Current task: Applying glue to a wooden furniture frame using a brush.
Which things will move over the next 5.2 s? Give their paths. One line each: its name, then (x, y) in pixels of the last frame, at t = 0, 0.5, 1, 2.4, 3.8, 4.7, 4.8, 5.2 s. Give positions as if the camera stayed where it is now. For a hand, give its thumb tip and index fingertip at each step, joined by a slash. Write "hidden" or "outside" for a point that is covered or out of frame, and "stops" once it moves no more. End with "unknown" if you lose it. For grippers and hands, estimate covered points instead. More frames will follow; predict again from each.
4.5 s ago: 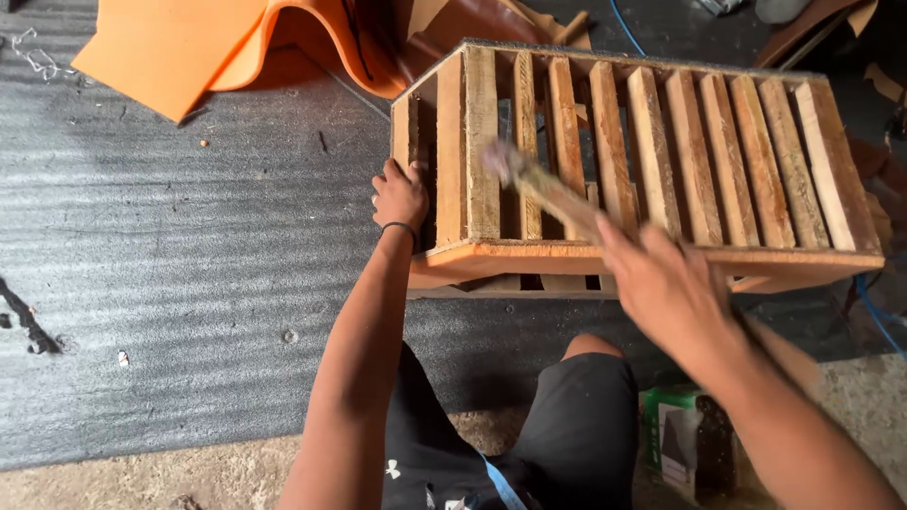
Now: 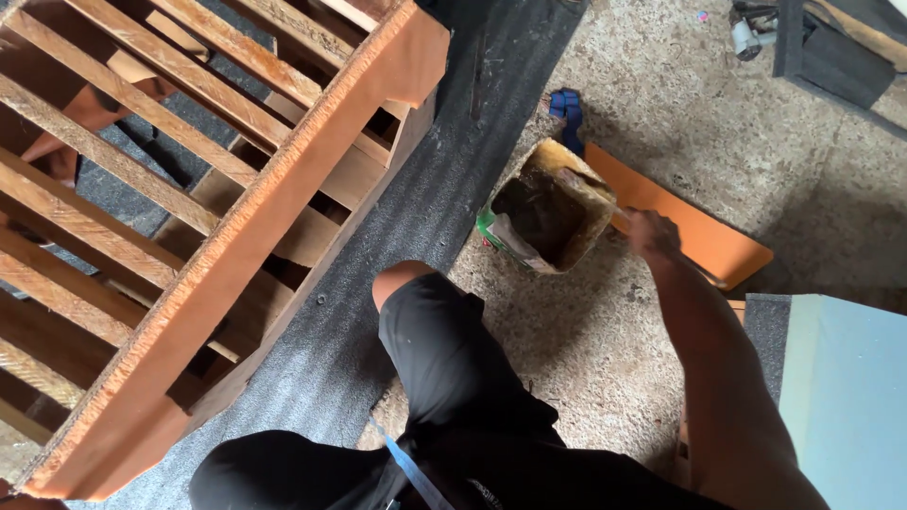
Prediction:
slatted wooden furniture frame: hidden hidden (174, 224) (137, 158) (134, 156) (113, 163) (117, 163) (125, 157)
long wooden glue brush: (612, 208) (620, 232) (571, 255) outside outside (146, 278) (46, 269) (161, 322)
right hand: (624, 221)/(622, 215) (626, 270)/(632, 246) (564, 271)/(557, 255) outside (39, 281)/outside (186, 270)/(96, 284) (113, 271)/(9, 289) (222, 323)/(120, 332)

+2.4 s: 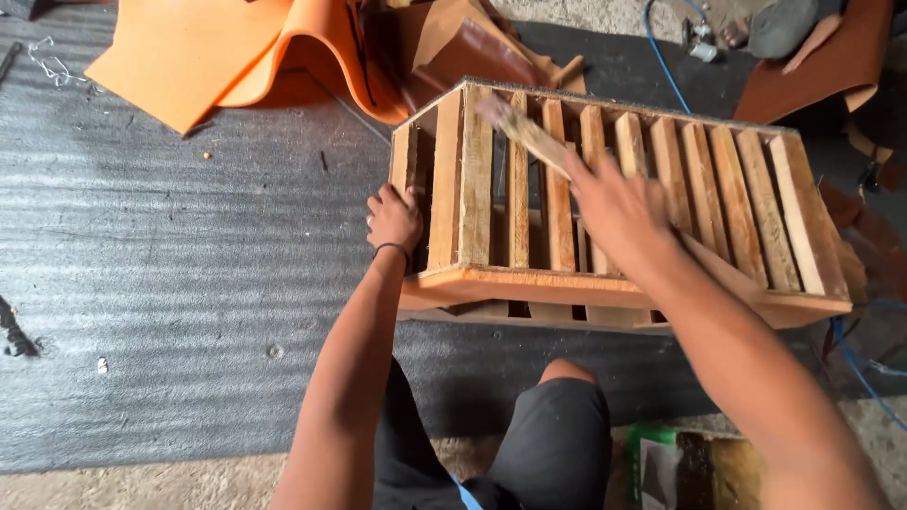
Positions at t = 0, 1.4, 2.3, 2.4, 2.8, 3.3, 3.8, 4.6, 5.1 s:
long wooden glue brush: (602, 187) (583, 205) (606, 285) (588, 232) (612, 320) (617, 308) (593, 309) outside outside
left hand: (411, 192)/(392, 194) (414, 191)/(394, 192) (414, 186)/(393, 187) (413, 184)/(394, 187) (410, 182)/(390, 184) (412, 182)/(393, 184) (409, 185)/(390, 185) (408, 178)/(390, 178) (373, 229)/(385, 232)
right hand: (578, 200)/(566, 165) (577, 232)/(560, 188) (618, 303)/(592, 262) (596, 263)/(570, 222) (626, 356)/(599, 303) (620, 321)/(576, 281) (593, 330)/(585, 283) outside outside

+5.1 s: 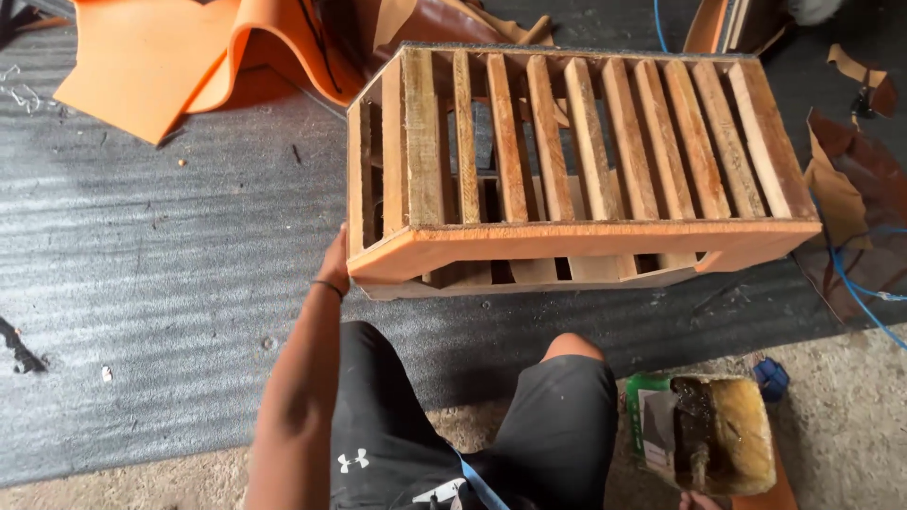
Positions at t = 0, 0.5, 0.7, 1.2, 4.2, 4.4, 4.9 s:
slatted wooden furniture frame: (574, 167) (555, 184) (540, 191) (551, 201) hidden (841, 211) outside
long wooden glue brush: (699, 479) (675, 489) (671, 498) outside (636, 497) (637, 487) (649, 484)
left hand: (342, 222)/(357, 224) (343, 248)/(360, 245) (360, 237)/(380, 239) (360, 241)/(379, 240) unknown
right hand: (689, 469)/(679, 471) (673, 481)/(662, 484) (668, 496)/(658, 500) outside (633, 485)/(639, 479) stops

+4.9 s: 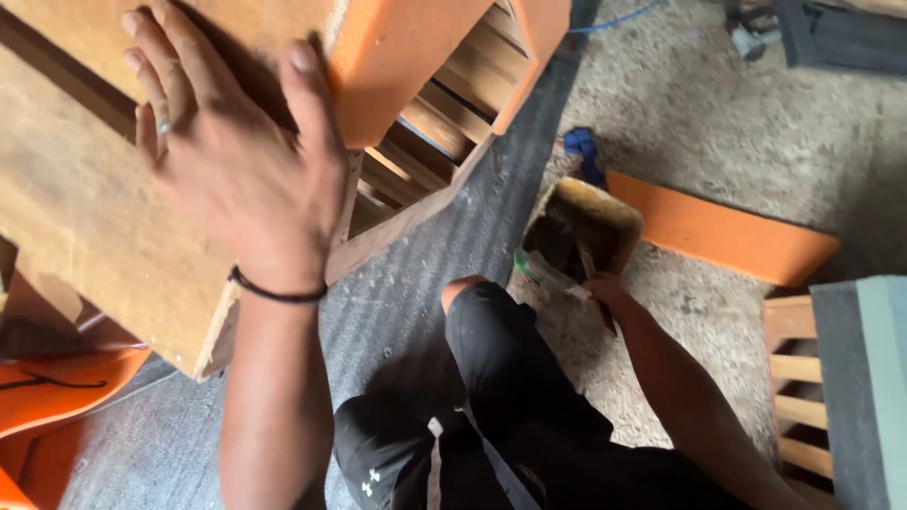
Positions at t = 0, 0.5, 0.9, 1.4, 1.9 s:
slatted wooden furniture frame: (283, 142) (372, 105) (501, 85) (648, 65) (563, 4)
long wooden glue brush: (594, 280) (584, 294) (594, 314) (580, 304) (579, 309)
left hand: (293, 68)/(167, 18) (502, 244)/(378, 146) (494, 205)/(427, 166) (659, 210)/(639, 111) (504, 188)/(455, 121)
right hand: (586, 292)/(591, 286) (574, 304)/(574, 301) (583, 315)/(585, 306) (571, 309)/(576, 296) (570, 313)/(581, 299)

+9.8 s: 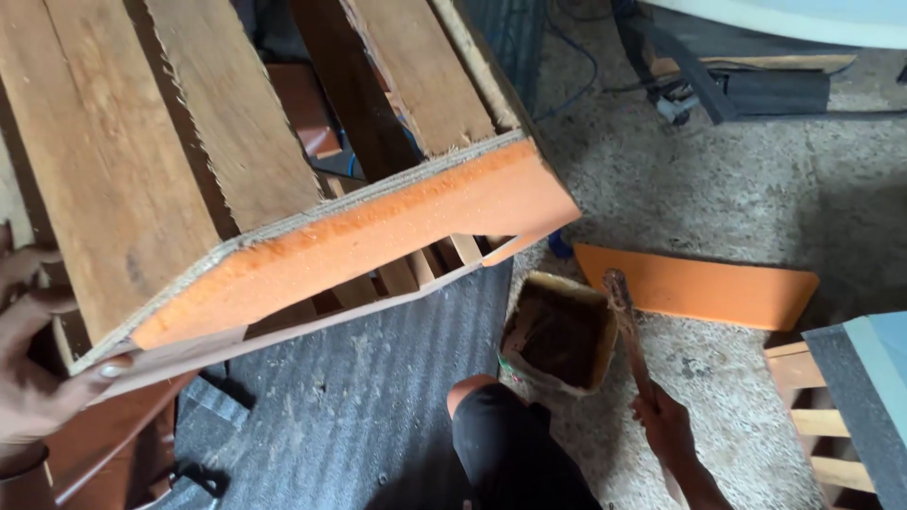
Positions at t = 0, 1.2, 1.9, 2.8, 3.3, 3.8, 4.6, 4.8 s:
slatted wooden furniture frame: (269, 184) (219, 156) (216, 169) (227, 164) (238, 162) (237, 161) (228, 159) (235, 156)
long wooden glue brush: (642, 375) (646, 53) outside (638, 5) (631, 38) outside (605, 20) (639, 63)
left hand: (136, 349)/(101, 304) (146, 361)/(96, 313) (156, 363)/(108, 317) (163, 367)/(114, 326) (168, 372)/(123, 330) (177, 370)/(131, 330) (162, 383)/(112, 342) (165, 394)/(108, 348)
right hand: (637, 400)/(638, 389) (725, 134)/(666, 37) (631, 26)/outside (707, 50)/outside (704, 82)/(629, 5) outside (687, 77)/outside (736, 123)/(675, 64)

